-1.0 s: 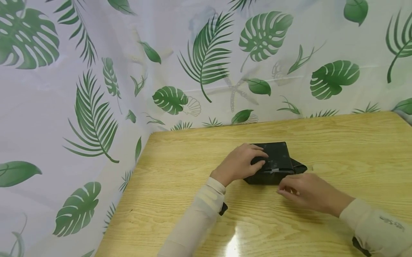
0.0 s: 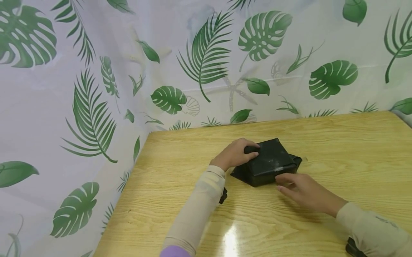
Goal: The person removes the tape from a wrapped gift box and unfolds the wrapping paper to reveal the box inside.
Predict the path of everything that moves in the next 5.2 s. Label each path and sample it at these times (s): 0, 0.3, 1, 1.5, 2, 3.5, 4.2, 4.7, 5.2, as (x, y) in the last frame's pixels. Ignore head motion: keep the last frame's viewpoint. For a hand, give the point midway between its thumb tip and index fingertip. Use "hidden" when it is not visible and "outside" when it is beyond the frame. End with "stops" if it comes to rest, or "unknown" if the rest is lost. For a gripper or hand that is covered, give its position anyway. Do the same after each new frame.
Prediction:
black wrapping paper: (268, 163) (266, 163) (265, 164) (267, 163) (267, 164) (265, 164) (266, 165) (258, 166) (245, 164)
left hand: (261, 149) (260, 150) (257, 154) (257, 156) (258, 155) (256, 155) (265, 156) (238, 154) (217, 159)
right hand: (275, 179) (279, 174) (283, 161) (282, 157) (283, 154) (279, 148) (270, 145) (270, 160) (271, 160)

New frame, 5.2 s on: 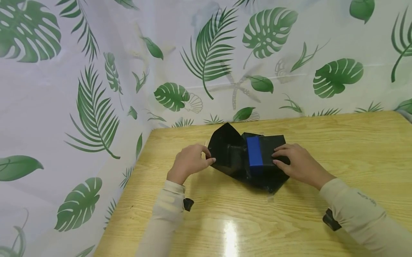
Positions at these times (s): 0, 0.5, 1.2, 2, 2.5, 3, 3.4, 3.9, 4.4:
black wrapping paper: (248, 162) (242, 164) (245, 165) (247, 165) (259, 167) (272, 167) stops
left hand: (219, 157) (218, 165) (238, 161) unknown
right hand: (274, 158) (273, 158) (258, 148) (270, 147) (304, 151) (315, 162) (300, 163) (299, 167) unknown

